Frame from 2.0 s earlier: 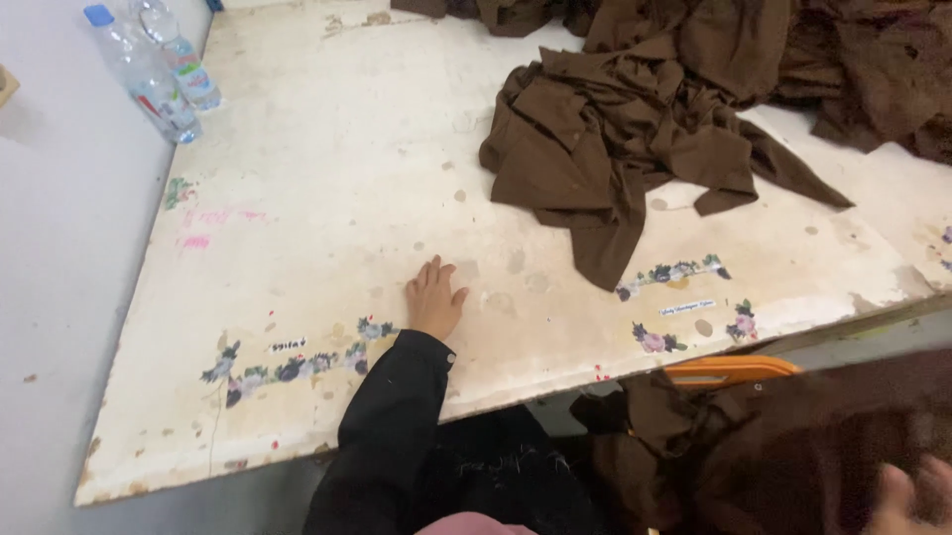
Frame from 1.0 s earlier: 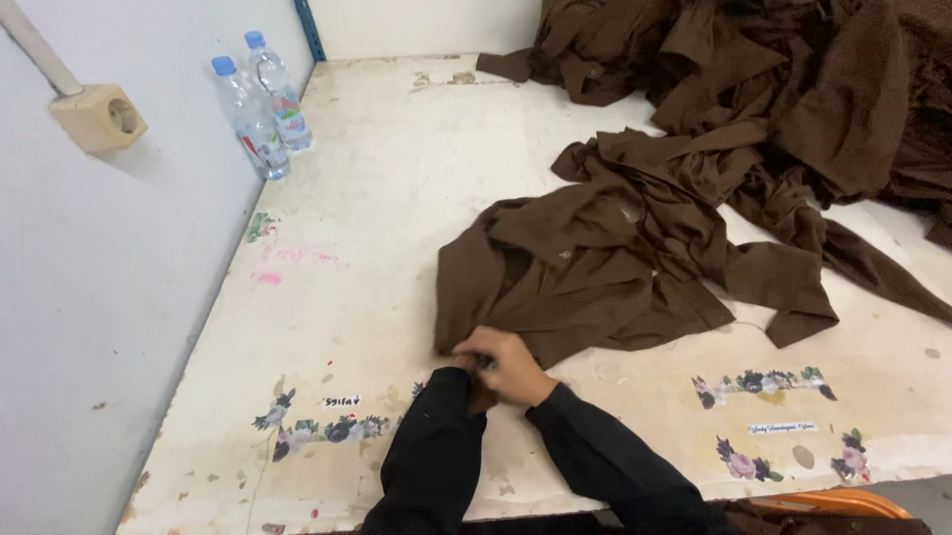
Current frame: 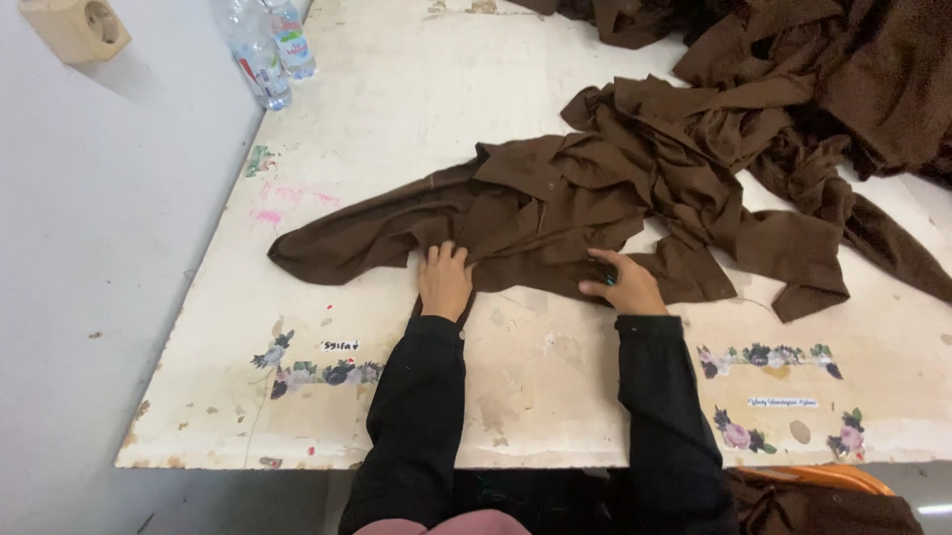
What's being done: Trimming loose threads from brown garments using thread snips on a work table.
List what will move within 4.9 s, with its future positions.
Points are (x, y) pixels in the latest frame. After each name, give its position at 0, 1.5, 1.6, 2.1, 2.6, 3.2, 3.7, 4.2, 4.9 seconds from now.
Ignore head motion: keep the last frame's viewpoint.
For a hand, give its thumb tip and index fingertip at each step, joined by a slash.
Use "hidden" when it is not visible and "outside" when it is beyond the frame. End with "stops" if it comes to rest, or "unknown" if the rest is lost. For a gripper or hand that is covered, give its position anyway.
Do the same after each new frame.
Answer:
brown shirt: (498, 220) (499, 304) (495, 305) (502, 383) (468, 145) (475, 251) (512, 307) (486, 239) (496, 216)
black and teal thread snips: (607, 275) hidden hidden hidden hidden (669, 366) (592, 379) (592, 310) (593, 220)
left hand: (473, 263)/(466, 255) (381, 244)/(310, 236) (447, 267)/(400, 231) (444, 383)/(429, 352) (454, 285)/(429, 248) (401, 348)/(373, 303) (548, 473)/(523, 414) (358, 380)/(343, 372) (532, 300)/(529, 281)
right hand: (582, 287)/(592, 254) (753, 253)/(730, 249) (662, 246)/(675, 247) (569, 395)/(581, 363) (748, 242)/(827, 233) (648, 362)/(666, 340) (576, 381)/(575, 342) (551, 282)/(554, 253) (562, 217)/(561, 199)

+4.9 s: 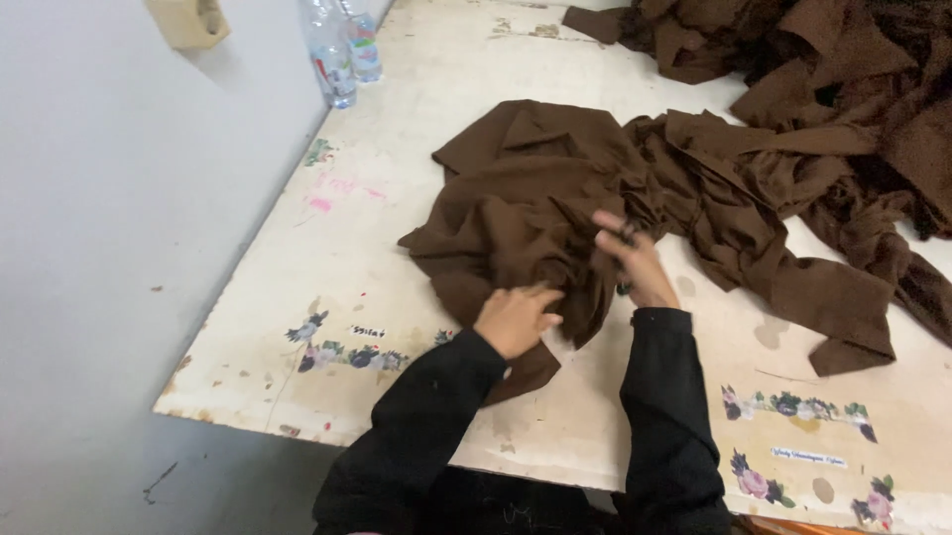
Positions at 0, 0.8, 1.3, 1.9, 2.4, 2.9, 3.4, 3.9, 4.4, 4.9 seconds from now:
brown shirt: (528, 223) (544, 192) (549, 194) (543, 194) (531, 191) stops
black and teal thread snips: (628, 238) (703, 218) (663, 262) (622, 234) (645, 247) (659, 251) (707, 264) (641, 258) (639, 240) (610, 242)
left hand: (555, 312)/(555, 293) (601, 230)/(583, 241) (603, 252)/(609, 247) (579, 231)/(572, 260) (578, 229)/(591, 239) (574, 232)/(577, 238) (596, 218)/(592, 222) (592, 224)/(583, 242) (545, 208)/(546, 232) (551, 209)/(554, 233)
right hand: (595, 232)/(597, 214) (662, 199)/(678, 145) (599, 249)/(611, 213) (601, 229)/(613, 211) (596, 225)/(604, 211) (606, 222)/(612, 214) (665, 220)/(646, 241) (626, 216)/(609, 234) (612, 244)/(624, 214) (585, 232)/(601, 212)

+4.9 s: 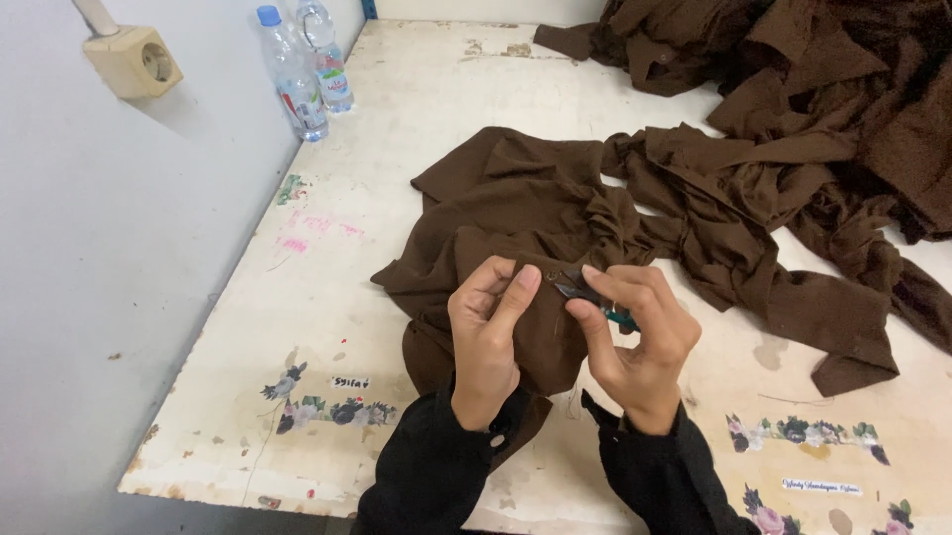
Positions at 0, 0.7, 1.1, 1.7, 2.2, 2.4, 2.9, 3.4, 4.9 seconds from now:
black and teal thread snips: (598, 302) (635, 296) (634, 268) (617, 285) (636, 289) (605, 328) (662, 273) (691, 299) (641, 330)
left hand: (532, 265)/(536, 291) (538, 258)/(546, 275) (514, 250)/(522, 267) (523, 260)/(531, 275) (523, 265)/(531, 280) (521, 260)/(528, 279) (589, 311)/(554, 335) (565, 292)/(573, 263) (550, 273)/(530, 213)
right hand: (570, 291)/(586, 269) (602, 251)/(596, 262) (629, 274)/(624, 243) (592, 274)/(598, 266) (594, 281)/(616, 254) (557, 296)/(563, 298) (628, 233)/(643, 220) (623, 262)/(621, 267) (574, 295)/(593, 271)

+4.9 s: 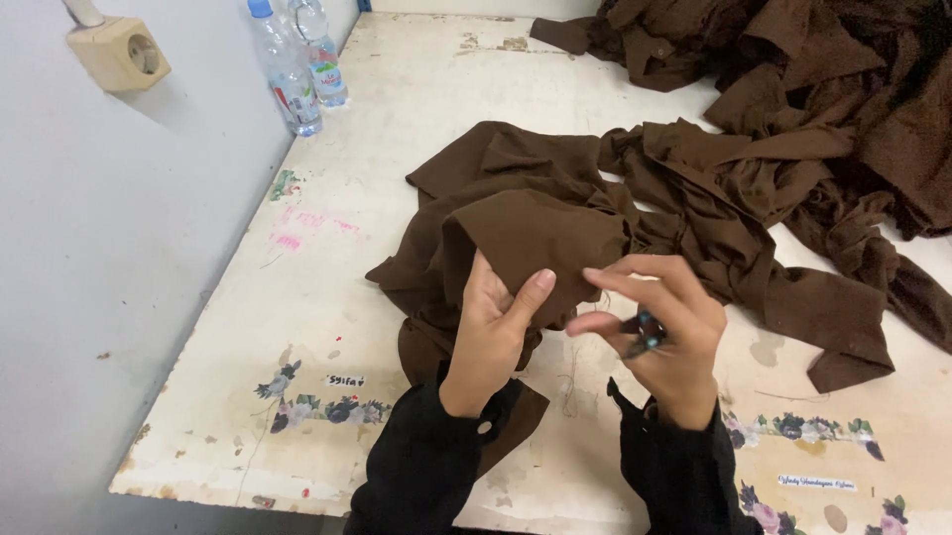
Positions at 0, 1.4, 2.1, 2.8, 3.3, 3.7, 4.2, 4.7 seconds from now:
black and teal thread snips: (643, 331) (599, 286) (612, 292) (645, 294) (665, 283) (660, 304) (681, 333) (592, 304)
left hand: (549, 273)/(528, 212) (541, 275)/(483, 193) (534, 277)/(473, 194) (547, 280)/(499, 202) (569, 274)/(572, 286) (542, 270)/(552, 318) (528, 263)/(555, 302) (429, 227)/(465, 198)
right hand: (573, 296)/(593, 272) (588, 284)/(596, 272) (587, 281)/(588, 268) (596, 291)/(609, 267) (615, 254)/(609, 271) (622, 254)/(613, 266) (634, 308)/(631, 326) (561, 320)/(571, 289)

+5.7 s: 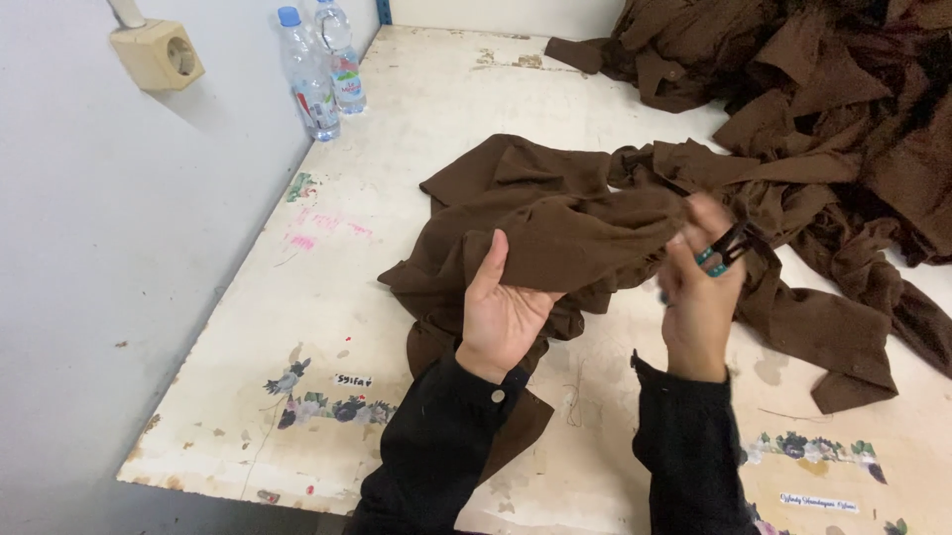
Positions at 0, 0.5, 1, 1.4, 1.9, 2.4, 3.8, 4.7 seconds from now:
black and teal thread snips: (723, 251) (686, 306) (746, 317) (700, 260) (662, 337) (706, 310) (639, 317) (674, 321)
left hand: (498, 234)/(542, 216) (597, 288)/(600, 266) (562, 281)/(556, 253) (556, 277)/(543, 238) (581, 290)/(556, 240) (591, 298)/(558, 245) (590, 294)/(560, 250) (547, 282)/(538, 253)
right hand: (687, 230)/(716, 227) (647, 256)/(645, 266) (707, 294)/(705, 315) (680, 229)/(673, 247) (600, 281)/(613, 274) (672, 266)/(643, 283) (617, 267)/(627, 284) (636, 282)/(615, 291)

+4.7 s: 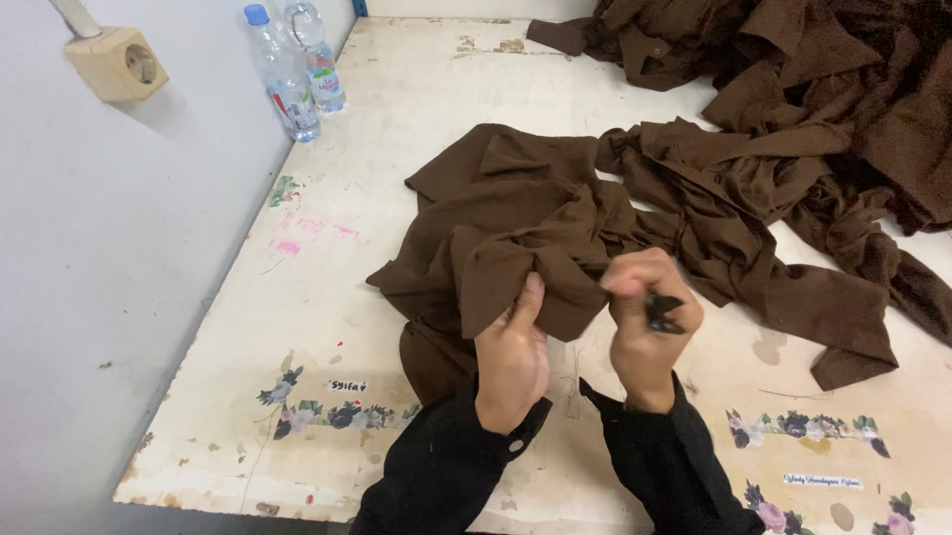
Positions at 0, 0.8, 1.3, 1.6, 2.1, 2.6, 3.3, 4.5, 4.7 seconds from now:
black and teal thread snips: (662, 312) (702, 330) (696, 322) (622, 310) (668, 275) (699, 270) (694, 300) (607, 313) (724, 306)
left hand: (533, 276)/(523, 246) (495, 265)/(485, 242) (490, 266)/(483, 244) (497, 267)/(487, 245) (449, 227)/(469, 239) (588, 303)/(587, 296) (575, 288)/(600, 297) (558, 266)/(576, 293) (548, 261)/(556, 297)
right hand: (621, 274)/(601, 284) (654, 297)/(629, 313) (641, 286)/(627, 312) (579, 277)/(577, 295) (657, 247)/(646, 251) (640, 247)/(634, 251) (657, 271)/(638, 295) (566, 279)/(578, 280) (680, 270)/(654, 301)

